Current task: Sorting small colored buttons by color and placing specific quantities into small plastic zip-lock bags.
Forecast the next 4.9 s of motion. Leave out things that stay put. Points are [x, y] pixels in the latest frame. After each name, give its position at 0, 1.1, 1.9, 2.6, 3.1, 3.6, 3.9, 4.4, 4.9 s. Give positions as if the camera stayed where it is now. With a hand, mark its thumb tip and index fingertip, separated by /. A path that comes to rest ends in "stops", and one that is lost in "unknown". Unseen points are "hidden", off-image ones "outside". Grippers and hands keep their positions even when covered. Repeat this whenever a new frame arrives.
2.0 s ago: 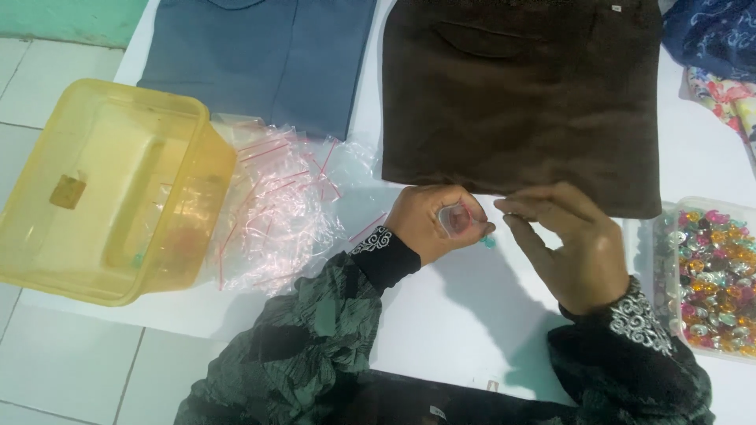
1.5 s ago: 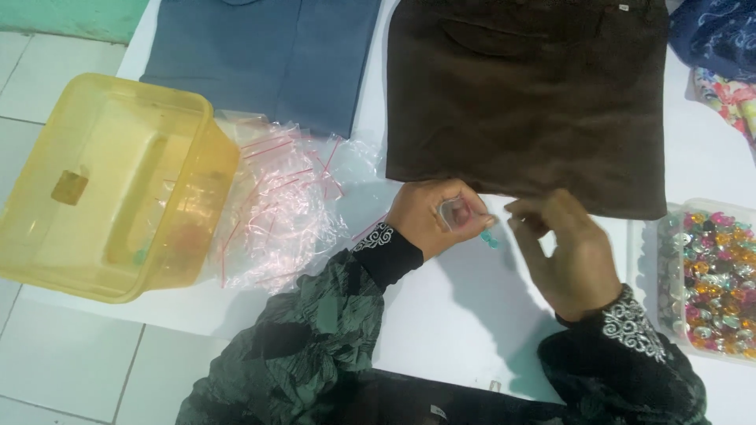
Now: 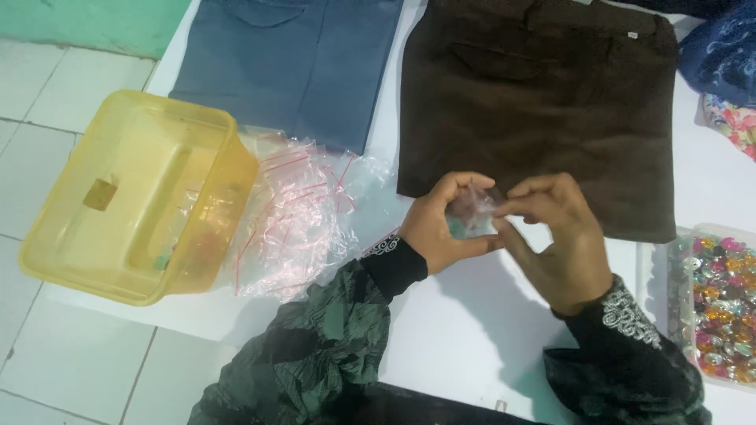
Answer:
small clear zip-lock bag: [472, 211] [490, 227] [507, 231] [508, 194] [511, 193] [516, 194] [508, 199] [514, 202] [506, 182]
teal buttons: [461, 228] [479, 238] [498, 249] [493, 218] [496, 219] [499, 217] [493, 221] [502, 229] [496, 211]
left hand: [500, 244]/[489, 188] [492, 203]/[494, 202] [501, 234]/[498, 225] [501, 232]/[499, 211] [497, 228]/[489, 212] [492, 215]/[489, 205] [492, 208]/[491, 199] [497, 235]/[494, 207] [489, 213]/[481, 191]
right hand: [495, 223]/[498, 209] [515, 220]/[519, 200] [524, 210]/[529, 206] [506, 219]/[517, 209] [505, 217]/[509, 213] [497, 223]/[503, 224] [493, 218]/[494, 222] [511, 210]/[502, 219] [494, 227]/[506, 204]

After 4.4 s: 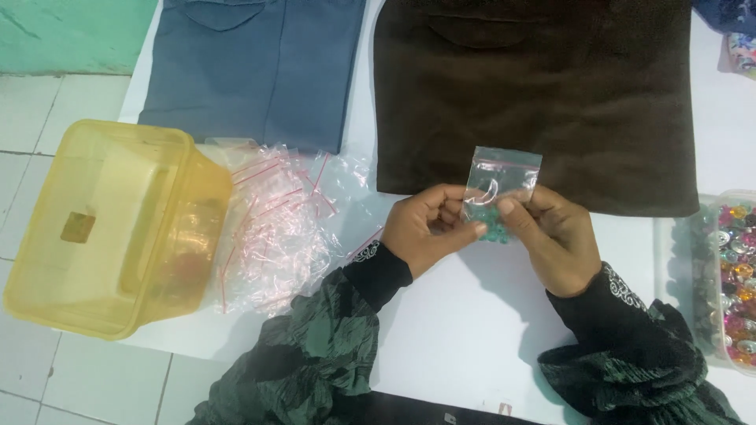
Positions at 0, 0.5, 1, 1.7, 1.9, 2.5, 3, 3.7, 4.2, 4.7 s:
small clear zip-lock bag: [500, 192] [488, 172] [493, 195] [474, 212] [473, 211] [479, 213] [451, 222] [444, 193] [475, 206] [523, 185]
teal buttons: [489, 223] [480, 205] [474, 228] [472, 239] [467, 235] [471, 227] [450, 235] [454, 227] [473, 238] [503, 217]
left hand: [483, 231]/[479, 199] [472, 208]/[463, 183] [480, 213]/[470, 194] [466, 195]/[459, 199] [460, 193]/[459, 194] [468, 200]/[473, 199] [460, 196]/[468, 194] [480, 232]/[475, 222] [477, 221]/[477, 224] [474, 215]/[477, 205]
right hand: [497, 202]/[490, 211] [481, 222]/[493, 195] [479, 214]/[480, 210] [483, 214]/[477, 215] [483, 218]/[478, 215] [507, 204]/[496, 203] [492, 215]/[494, 212] [522, 201]/[516, 203] [513, 203]/[501, 204] [515, 201]/[515, 204]

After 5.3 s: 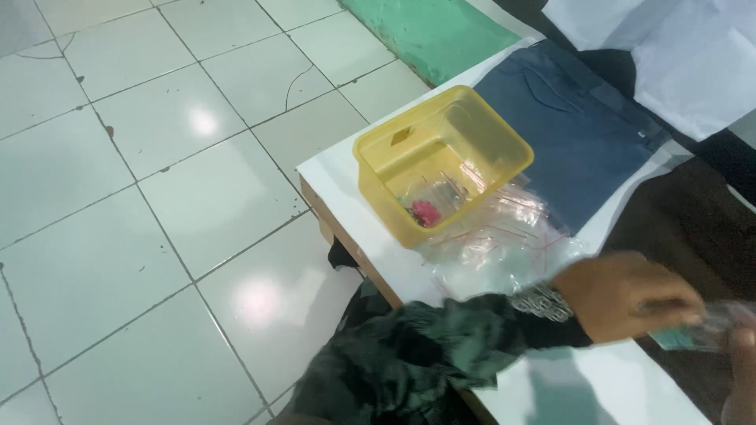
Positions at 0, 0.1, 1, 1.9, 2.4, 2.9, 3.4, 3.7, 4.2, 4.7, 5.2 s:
small clear zip-lock bag: [703, 327] [665, 277] [435, 203] [435, 203] hidden hidden hidden hidden hidden hidden hidden
teal buttons: [673, 339] [630, 293] [427, 207] [427, 207] hidden hidden hidden hidden hidden hidden hidden
left hand: [688, 316]/[696, 311] [639, 267]/[647, 263] [443, 166]/[452, 146] [555, 207]/[562, 193] outside outside outside outside outside outside outside

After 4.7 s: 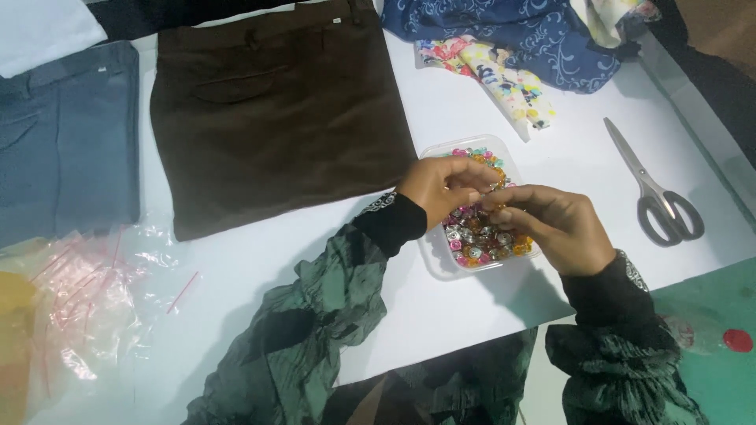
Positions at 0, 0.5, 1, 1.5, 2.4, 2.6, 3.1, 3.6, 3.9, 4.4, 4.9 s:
bunch of orange buttons: hidden [497, 195] hidden hidden [279, 257] stops
bunch of orange buttons: hidden hidden hidden hidden hidden hidden hidden hidden [510, 216] [529, 185] hidden
left hand: [480, 195]/[498, 175] [472, 182]/[486, 158] [342, 230]/[355, 218] [264, 250]/[283, 230] [390, 250]/[399, 228] [441, 220]/[448, 201] [452, 209]/[451, 202] [472, 195]/[472, 192] [479, 196]/[492, 186] [455, 204]/[454, 201] [446, 196]/[454, 181]
right hand: [491, 216]/[483, 199] [502, 195]/[491, 180] [367, 263]/[357, 255] [291, 254]/[282, 254] [509, 249]/[509, 234] [515, 253]/[518, 236] [513, 251]/[512, 237] [505, 238]/[497, 223] [507, 217]/[501, 206] [527, 159]/[508, 159] [471, 186]/[472, 177]

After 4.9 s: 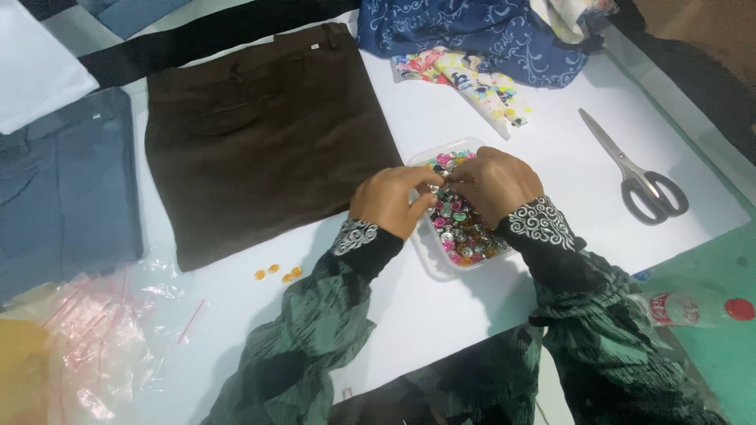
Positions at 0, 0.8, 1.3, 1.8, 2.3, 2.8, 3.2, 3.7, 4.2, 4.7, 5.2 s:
left hand: [431, 197]/[437, 182] [269, 287]/[266, 267] [279, 302]/[260, 249] [277, 299]/[263, 248] [278, 298]/[263, 249] [278, 298]/[262, 249] [278, 299]/[263, 249] [278, 297]/[262, 249] [279, 297]/[263, 248] [277, 291]/[256, 246] [277, 287]/[265, 252]
right hand: [455, 186]/[454, 177] [292, 264]/[291, 259] [298, 249]/[276, 247] [300, 267]/[284, 249] [302, 251]/[294, 242] [289, 258]/[273, 270] [294, 258]/[280, 256] [295, 258]/[281, 256] [289, 269]/[273, 267] [271, 298]/[262, 268] [281, 280]/[272, 265]

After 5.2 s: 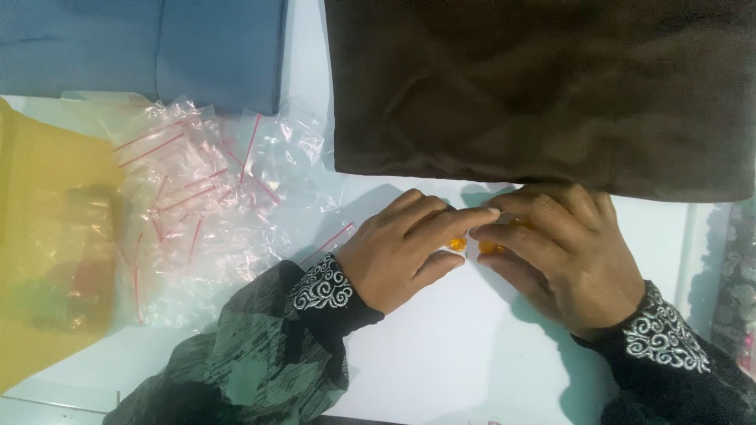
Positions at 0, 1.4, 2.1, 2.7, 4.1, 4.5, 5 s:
bunch of orange buttons: [471, 244] [493, 254] [495, 257] [488, 260] [487, 257] [484, 261] [472, 262]
left hand: [462, 257]/[489, 213] [467, 266]/[494, 233] [479, 288]/[483, 261] [475, 278]/[480, 246] [471, 259]/[484, 245] [467, 256]/[483, 243] [459, 243]/[480, 241]
right hand: [483, 257]/[481, 231] [530, 282]/[519, 221] [518, 282]/[507, 229] [530, 280]/[509, 233] [526, 254]/[509, 218] [520, 257]/[504, 233] [515, 261]/[500, 250]

